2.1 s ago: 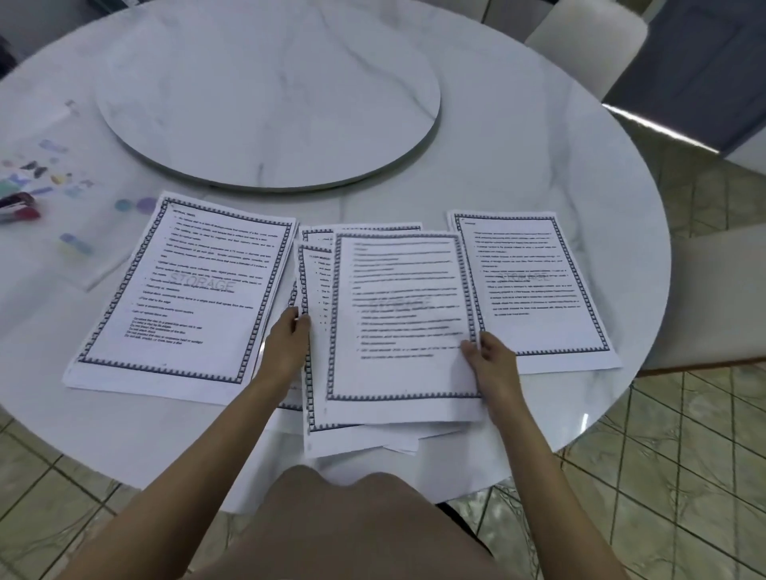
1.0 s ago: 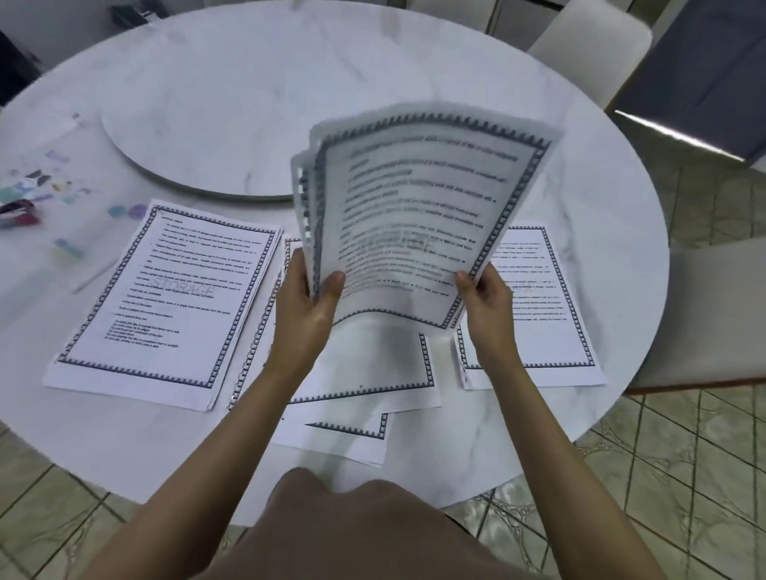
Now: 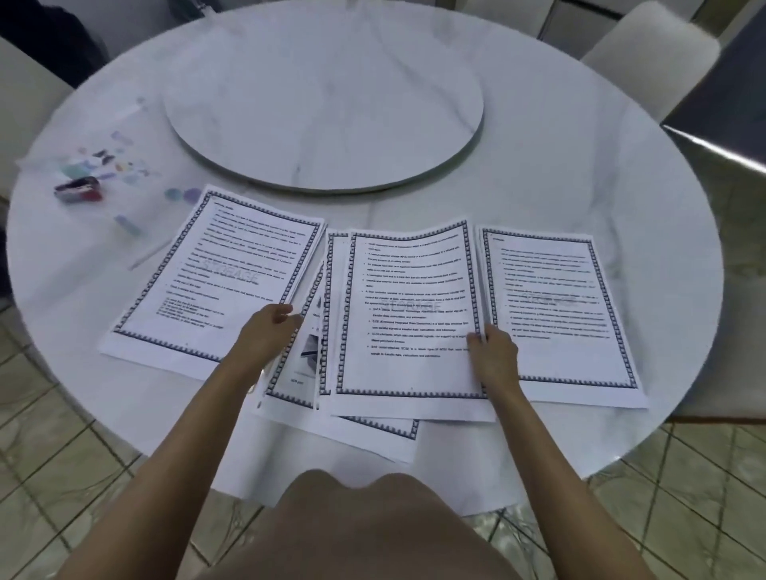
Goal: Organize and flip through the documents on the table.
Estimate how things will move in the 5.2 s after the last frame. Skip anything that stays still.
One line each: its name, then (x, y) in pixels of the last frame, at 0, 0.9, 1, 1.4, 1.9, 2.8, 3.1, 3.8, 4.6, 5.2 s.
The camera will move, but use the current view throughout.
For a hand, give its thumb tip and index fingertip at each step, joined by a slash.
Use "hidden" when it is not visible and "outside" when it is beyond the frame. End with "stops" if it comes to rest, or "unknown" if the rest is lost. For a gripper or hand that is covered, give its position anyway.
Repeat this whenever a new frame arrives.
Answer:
thin sheaf of bulleted text pages: (409, 316) (410, 315) (413, 313) (415, 313) (424, 307) (438, 280) (399, 270) (406, 278) (455, 224) (370, 315)
sheet with memory card pictures: (299, 353) (304, 343) (291, 317) (237, 297) (186, 284) (136, 270) (133, 274) (103, 233) (305, 297) hidden
left hand: (302, 312)/(292, 303) (292, 307)/(301, 323) (261, 297)/(270, 311) (175, 289)/(182, 310) (131, 277)/(152, 283) (81, 266)/(95, 272) (84, 272)/(94, 278) (35, 239)/(64, 227) (246, 293)/(262, 285) (314, 316)/(299, 303)
right hand: (475, 331)/(471, 334) (477, 334)/(473, 347) (477, 334)/(475, 345) (477, 330)/(477, 338) (481, 328)/(478, 345) (486, 318)/(481, 326) (445, 304)/(439, 297) (449, 309)/(446, 300) (507, 275)/(498, 266) (427, 334)/(417, 327)

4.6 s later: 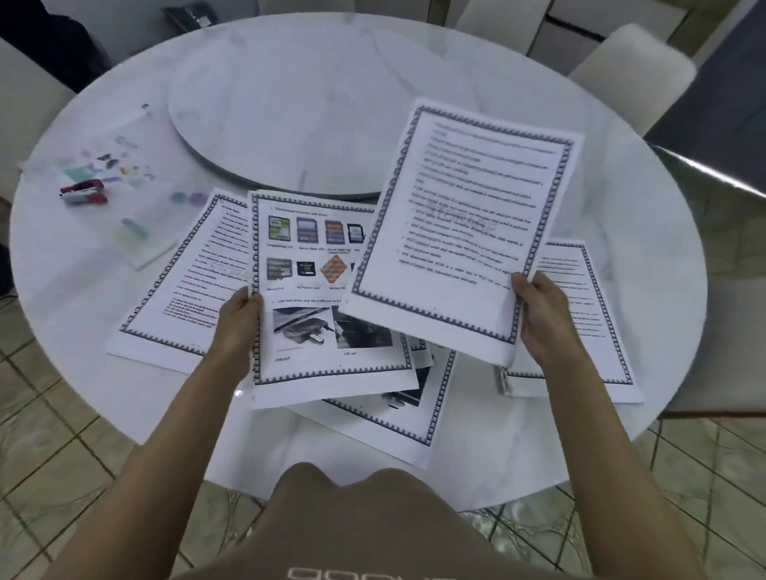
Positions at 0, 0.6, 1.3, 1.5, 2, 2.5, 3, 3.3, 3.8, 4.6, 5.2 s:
thin sheaf of bulleted text pages: (462, 227) (378, 316) (398, 276) (417, 298) (445, 308) (436, 325) (484, 310) (496, 313) (595, 300) (719, 288) (569, 276)
mostly blank sheet with STORAGE watermark: (310, 268) (310, 268) (310, 268) (310, 268) (310, 268) (363, 283) (380, 216) (402, 164) (504, 225) (535, 283) (510, 283)
left hand: (259, 293)/(273, 286) (325, 316)/(308, 305) (332, 286)/(342, 275) (312, 305)/(321, 295) (274, 325)/(268, 317) (325, 313)/(317, 314) (299, 243)/(299, 226) (298, 219)/(303, 192) (392, 259)/(400, 241) (439, 304)/(433, 290) (444, 311)/(435, 297)
right hand: (511, 275)/(503, 267) (434, 333)/(423, 328) (459, 298)/(447, 295) (475, 305)/(464, 304) (496, 320)/(488, 325) (489, 337)/(480, 345) (536, 331)/(527, 333) (545, 331)/(536, 329) (641, 332)/(631, 321) outside (620, 297)/(608, 292)

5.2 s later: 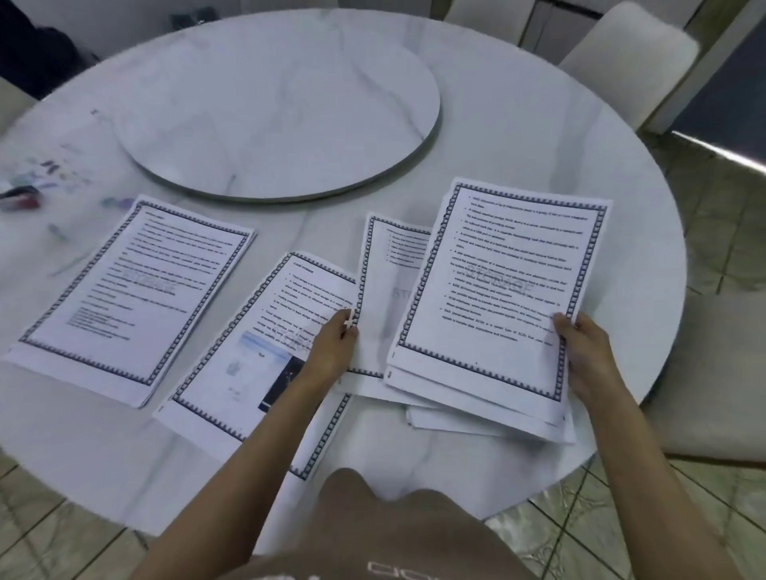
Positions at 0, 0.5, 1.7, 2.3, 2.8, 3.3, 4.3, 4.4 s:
thin sheaf of bulleted text pages: (503, 287) (473, 299) (396, 311) (318, 273) (240, 338) (244, 325) (288, 256) (307, 255)
mostly blank sheet with STORAGE watermark: (388, 299) (367, 333) stops
sheet with screenshot and monitor picture: (269, 353) (269, 353) (197, 321) (49, 268) hidden hidden hidden hidden
left hand: (352, 325)/(351, 308) (362, 334)/(367, 323) (186, 290)/(188, 288) (73, 252)/(88, 245) (159, 320)/(181, 320) (170, 314)/(187, 292) (209, 289)/(218, 266) (229, 286)/(234, 263)
right hand: (554, 313)/(546, 306) (523, 317)/(517, 311) (445, 342)/(439, 333) (371, 305)/(364, 301) (298, 355)/(288, 353) (303, 352)/(321, 342) (334, 316)/(335, 302) (358, 316)/(358, 306)

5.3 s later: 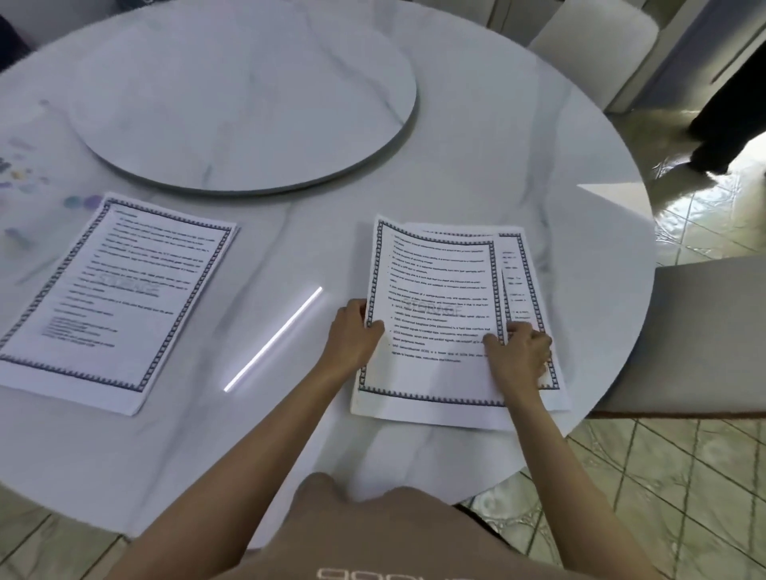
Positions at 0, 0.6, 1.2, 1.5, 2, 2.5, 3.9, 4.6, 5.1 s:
thin sheaf of bulleted text pages: (436, 317) (423, 312) (284, 294) (295, 271) (290, 227) (318, 244) (319, 294) stops
stack of text pages headed STORAGE: (524, 305) (524, 305) (524, 305) (524, 305) (524, 305) (524, 305) (524, 305) (468, 298) (481, 282)
left hand: (380, 320)/(372, 305) (377, 310)/(374, 294) (244, 265)/(248, 237) (235, 262)/(242, 236) (214, 260)/(215, 234) (242, 314)/(242, 294) (251, 336)/(246, 344) (250, 337)/(247, 343) (250, 336)/(255, 334)
right hand: (490, 336)/(511, 325) (487, 319)/(488, 308) (339, 337)/(327, 346) (356, 326)/(345, 321) (374, 286)/(372, 277) (355, 328)/(351, 326) (495, 325)/(539, 319) (512, 322)/(526, 318) (545, 314)/(545, 304)

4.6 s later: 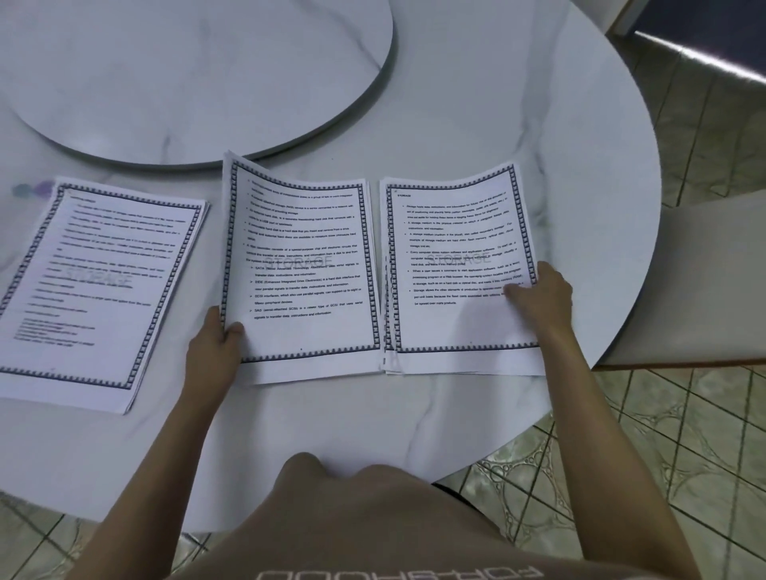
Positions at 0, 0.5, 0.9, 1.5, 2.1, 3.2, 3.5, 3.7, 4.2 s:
thin sheaf of bulleted text pages: (302, 269) (301, 274) (299, 278) (230, 294) (255, 76) hidden hidden hidden hidden
stack of text pages headed STORAGE: (460, 265) (477, 248) (525, 209) (326, 309) (274, 255) (251, 243) (253, 243) (249, 231) (256, 254)
left hand: (232, 323)/(230, 330) (233, 323)/(239, 319) (230, 328)/(237, 323) (220, 319)/(241, 319) (191, 306)/(193, 274) (178, 282)/(147, 255) (170, 257)/(157, 230) (146, 243)/(133, 213) (167, 284)/(166, 257)
right hand: (508, 285)/(523, 279) (542, 276)/(542, 264) (574, 260)/(580, 241) (387, 325)/(390, 306) (354, 289)/(390, 266) (340, 262)/(337, 257) (341, 244)/(339, 250) (348, 237)/(348, 249) (333, 277)/(319, 263)

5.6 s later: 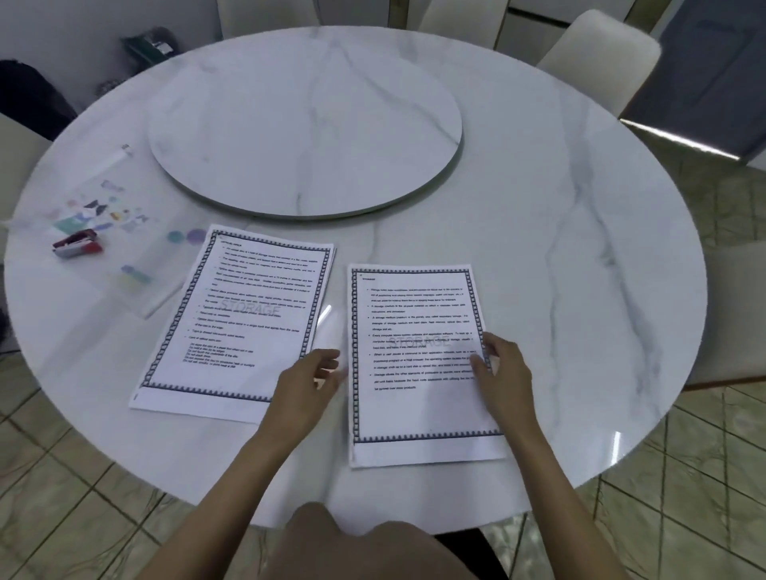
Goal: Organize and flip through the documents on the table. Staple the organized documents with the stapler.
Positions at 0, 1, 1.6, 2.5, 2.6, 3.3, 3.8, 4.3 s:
small red stapler: (78, 244) (78, 244) (78, 244) (82, 243) (93, 244) (261, 293) (406, 331) (438, 333)
left hand: (336, 368)/(337, 349) (241, 362)/(235, 329) (83, 294)/(84, 267) (90, 249)/(94, 231) (102, 251)/(106, 231) (261, 300)/(276, 274) (416, 339)/(424, 313) (375, 307)/(378, 291)
right hand: (477, 355)/(484, 333) (336, 340)/(343, 306) (199, 314)/(213, 286) (173, 296)/(186, 266) (180, 298)/(193, 268) (267, 309)/(283, 290) (420, 338)/(417, 326) (430, 330)/(436, 315)

